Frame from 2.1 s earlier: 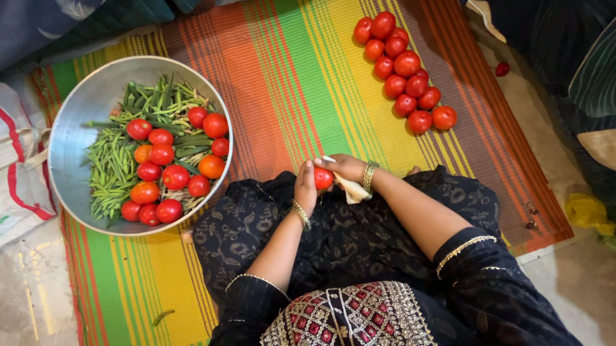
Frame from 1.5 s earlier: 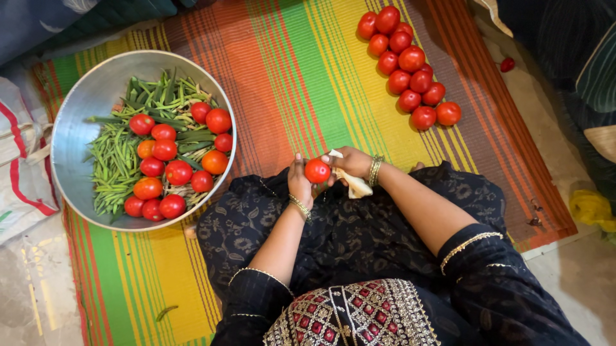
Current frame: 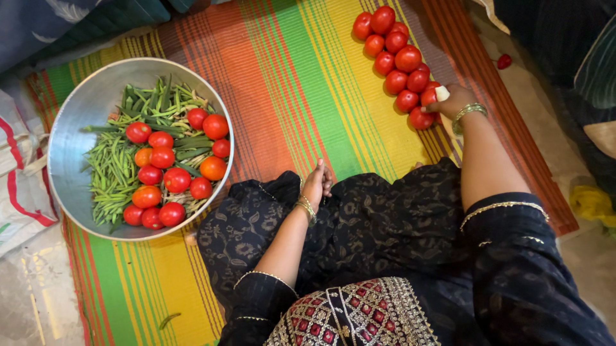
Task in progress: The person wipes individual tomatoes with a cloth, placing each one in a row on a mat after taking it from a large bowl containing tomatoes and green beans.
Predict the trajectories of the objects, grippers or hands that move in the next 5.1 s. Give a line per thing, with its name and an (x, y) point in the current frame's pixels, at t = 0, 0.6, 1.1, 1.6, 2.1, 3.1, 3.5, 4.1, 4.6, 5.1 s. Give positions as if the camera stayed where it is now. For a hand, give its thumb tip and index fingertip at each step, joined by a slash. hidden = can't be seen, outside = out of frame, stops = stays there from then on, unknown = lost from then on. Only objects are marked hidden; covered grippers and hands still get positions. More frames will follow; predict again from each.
small cream cloth: (442, 93) (435, 94) (430, 88) (359, 142) (361, 138) (356, 177) (362, 171) (356, 139) (326, 140) (323, 144)
red tomato: (431, 95) (426, 96) (424, 94) (423, 110) stops
red tomato: (216, 126) (216, 126) (216, 126) (216, 126) (216, 126) (216, 126) (216, 126) (216, 126) (187, 132) (177, 127)
left hand: (319, 160)/(328, 178) (319, 161)/(327, 180) (318, 160)/(326, 178) (320, 162)/(325, 178) (345, 198)/(335, 200) (363, 198)/(355, 193) (362, 195)/(359, 189) (207, 120)/(204, 116) (193, 129)/(171, 141) (187, 124)/(163, 136)
right hand: (425, 113)/(441, 93) (422, 113)/(436, 89) (417, 109)/(438, 79) (359, 157)/(363, 127) (353, 157)/(364, 131) (347, 196)/(354, 164) (363, 192)/(369, 167) (346, 156)/(365, 134) (319, 154)/(332, 132) (316, 157)/(329, 134)

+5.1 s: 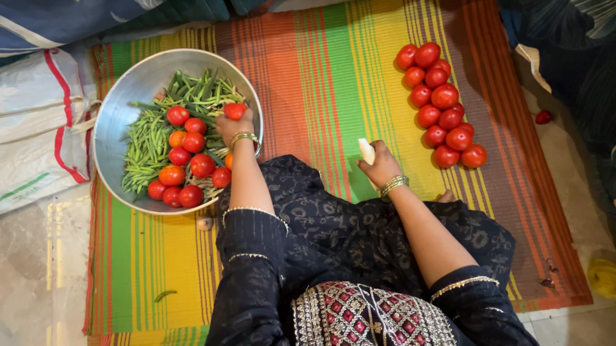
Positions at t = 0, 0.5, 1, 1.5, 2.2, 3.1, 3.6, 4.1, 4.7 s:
small cream cloth: (367, 152) (373, 158) (381, 152) (382, 163) (386, 160) (393, 154) (393, 149) (389, 140) (388, 133)
red tomato: (235, 111) (353, 145) (371, 153) (371, 154) (378, 154) (384, 149) (379, 149) (372, 112) (396, 61)
left hand: (249, 109)/(223, 116) (342, 130)/(358, 144) (359, 136)/(359, 142) (385, 155)/(365, 153) (382, 159)/(381, 129) (386, 166)/(386, 136) (386, 163)/(374, 137) (379, 122)/(361, 107) (382, 86)/(379, 63)
right hand: (358, 162)/(373, 144) (382, 136)/(375, 130) (368, 147)/(372, 139) (384, 138)/(376, 148) (380, 143)/(375, 141) (398, 136)/(389, 138) (389, 137)/(388, 137) (381, 135)/(388, 133) (379, 129)/(384, 127)

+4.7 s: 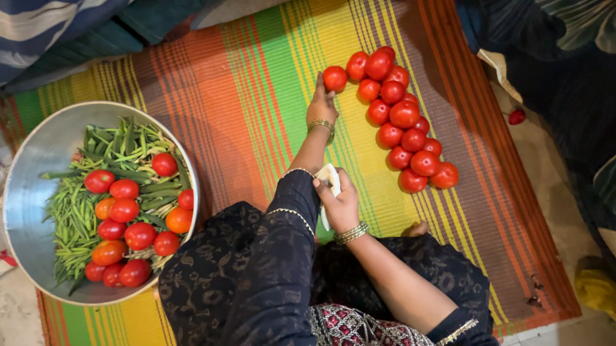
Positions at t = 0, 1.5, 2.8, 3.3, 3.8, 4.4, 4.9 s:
small cream cloth: (328, 185) (331, 184) (349, 199) (346, 208) (346, 215) (303, 274) (328, 300)
red tomato: (334, 79) (327, 104) stops
orange tomato: (179, 219) (179, 219) (179, 219) (156, 218) hidden hidden (173, 204)
left hand: (326, 103)/(318, 73) (332, 103)/(320, 89) (200, 173)/(182, 158) (169, 186)/(157, 194) (177, 189)/(155, 200) (184, 199)/(160, 206) (190, 198)/(156, 203)
right hand: (316, 183)/(323, 176) (320, 180)/(324, 179) (336, 202)/(346, 197) (335, 214)/(347, 206) (334, 221)/(344, 211) (300, 285)/(307, 270) (296, 332)/(278, 313)

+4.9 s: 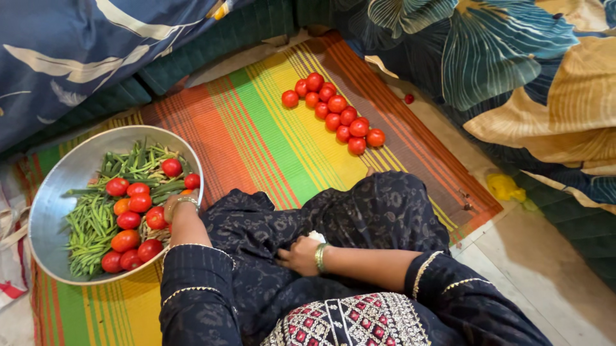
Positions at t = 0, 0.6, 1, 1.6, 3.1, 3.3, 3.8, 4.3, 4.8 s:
small cream cloth: (317, 237) (309, 246) (276, 188) (277, 177) (308, 206) (311, 208) (320, 212) (328, 217) hidden
orange tomato: (186, 194) (167, 163) (215, 159) (273, 181) (289, 183) (281, 173) (299, 146) (296, 126) (300, 126)
left hand: (198, 189)/(171, 201) (159, 160)/(162, 165) (192, 157)/(214, 156) (266, 182)/(277, 182) (300, 182)/(284, 170) (297, 178)/(279, 165) (308, 151)/(291, 139) (299, 135)/(287, 126) (309, 136)/(291, 123)
right hand: (297, 270)/(279, 260) (287, 263)/(279, 248) (275, 205)/(272, 185) (268, 180)/(270, 173) (289, 172)/(291, 183) (292, 208)/(300, 203) (293, 217)/(295, 211) (298, 223)/(301, 222) unknown

